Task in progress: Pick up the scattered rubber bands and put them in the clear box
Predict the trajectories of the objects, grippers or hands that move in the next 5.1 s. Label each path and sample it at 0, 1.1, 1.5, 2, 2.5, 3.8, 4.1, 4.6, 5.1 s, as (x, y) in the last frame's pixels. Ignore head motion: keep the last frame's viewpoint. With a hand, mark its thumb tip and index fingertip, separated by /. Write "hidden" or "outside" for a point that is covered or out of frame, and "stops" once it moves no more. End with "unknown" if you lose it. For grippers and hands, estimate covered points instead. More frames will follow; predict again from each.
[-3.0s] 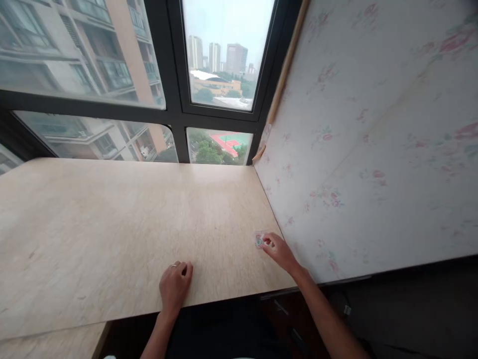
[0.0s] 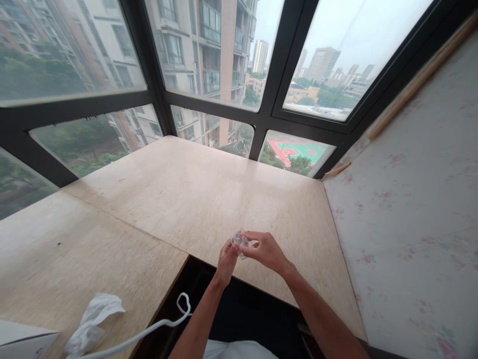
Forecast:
small clear plastic box: (239, 242) (188, 204) (191, 201) (198, 199) (285, 229) (316, 263) (323, 263) stops
clear plastic lid: (243, 240) (326, 266) (328, 269) (323, 266) (341, 256) hidden (330, 239) stops
bunch of colored rubber bands: (238, 241) (188, 205) (202, 204) (204, 202) (204, 202) (204, 202) (204, 202) (205, 201) (212, 200)
left hand: (236, 241)/(242, 232) (179, 200)/(191, 198) (201, 197)/(191, 198) (196, 186)/(199, 191) (293, 236)/(280, 217) (323, 273)/(315, 241) (255, 215)/(248, 203) (209, 205)/(201, 197) (217, 200)/(213, 199)
right hand: (241, 247)/(237, 239) (327, 262)/(325, 258) (333, 267)/(330, 263) (329, 264)/(326, 261) (348, 253)/(340, 251) (348, 248)/(337, 239) (316, 272)/(311, 269) stops

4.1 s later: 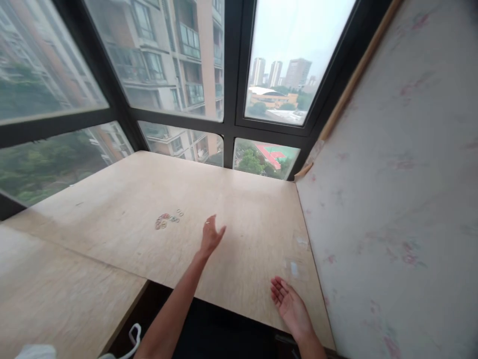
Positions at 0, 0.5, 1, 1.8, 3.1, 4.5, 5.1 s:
bunch of colored rubber bands: (167, 218) (172, 218) (178, 217) (176, 211) (219, 213) (221, 242) (192, 240)
left hand: (222, 227)/(215, 215) (176, 222)/(168, 214) (185, 215)/(182, 214) (184, 201)/(181, 208) (228, 210)/(222, 213) (226, 239)/(225, 238) (198, 236)/(197, 236)

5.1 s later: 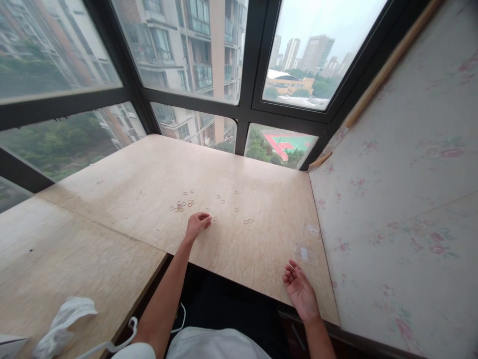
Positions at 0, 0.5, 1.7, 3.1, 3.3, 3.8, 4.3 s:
bunch of colored rubber bands: (207, 220) (180, 205) (187, 209) (200, 189) (204, 193) (200, 208) (200, 208)
left hand: (212, 217)/(211, 217) (222, 209)/(223, 206) (187, 212)/(190, 213) (205, 185)/(205, 186) (207, 188)/(206, 191) (193, 195)/(190, 188) (193, 205)/(195, 205)

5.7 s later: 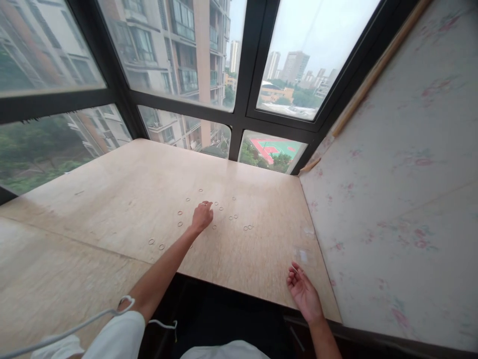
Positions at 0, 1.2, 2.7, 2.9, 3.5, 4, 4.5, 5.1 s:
left hand: (212, 210)/(214, 204) (192, 206)/(192, 207) (209, 199)/(207, 200) (208, 197)/(208, 199) (275, 260)/(276, 260) (271, 261)/(274, 262) (268, 266)/(273, 266) (266, 268)/(272, 269)
right hand: (298, 270)/(295, 264) (301, 271)/(296, 263) (302, 270)/(295, 264) (302, 271)/(294, 265) (298, 269)/(291, 264) (296, 270)/(290, 267) (286, 265)/(280, 265) (253, 228)/(250, 225)

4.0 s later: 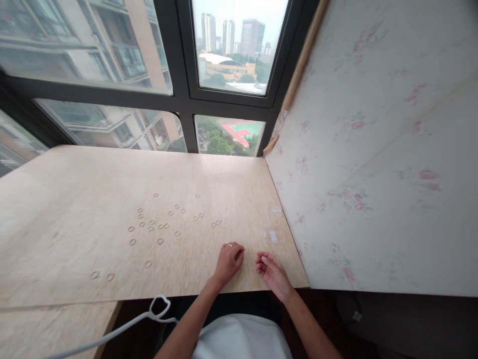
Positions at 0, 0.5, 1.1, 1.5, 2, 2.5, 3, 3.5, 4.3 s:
thin rubber band: (219, 222) (219, 222) (219, 222) (226, 231) (258, 233) (281, 233) hidden hidden hidden
left hand: (241, 253)/(244, 253) (238, 260)/(243, 259) (237, 263)/(243, 261) (236, 260)/(242, 258) (236, 259)/(241, 257) (237, 258)/(241, 256) (237, 262)/(243, 261) (236, 265)/(242, 263) (195, 199)/(196, 199)
right hand: (263, 258)/(259, 254) (253, 256)/(250, 256) (220, 224)/(218, 222) (227, 229)/(226, 229) (257, 232)/(259, 235) (281, 230)/(282, 232) (254, 252)/(252, 253) (247, 255)/(254, 271) (250, 252)/(256, 269)

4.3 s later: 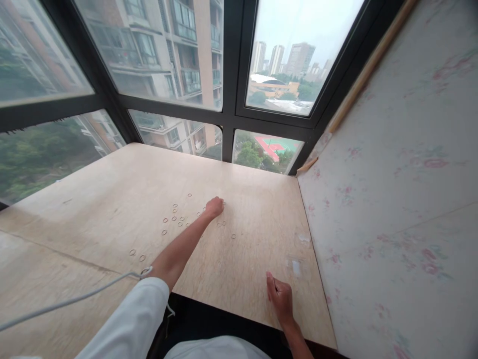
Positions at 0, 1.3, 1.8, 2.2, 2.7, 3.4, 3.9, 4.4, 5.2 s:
thin rubber band: (223, 202) (300, 253) hidden hidden hidden hidden hidden hidden hidden
thin rubber band: (220, 223) (220, 223) (220, 223) (220, 223) (219, 225) (231, 240) (310, 267) (306, 264) hidden
left hand: (222, 206)/(223, 205) (300, 254)/(302, 257) (275, 247)/(278, 246) (237, 269)/(243, 266) (229, 273)/(236, 270) (227, 271)/(234, 267) (229, 268)/(233, 266) (228, 268)/(233, 266) (199, 210)/(203, 209)
right hand: (268, 276)/(271, 298) (272, 271)/(269, 293) (273, 273)/(269, 295) (261, 255)/(259, 275) (220, 229)/(219, 226) (229, 242)/(231, 244) (307, 261)/(309, 263) (302, 263)/(303, 264) (265, 276)/(265, 275)

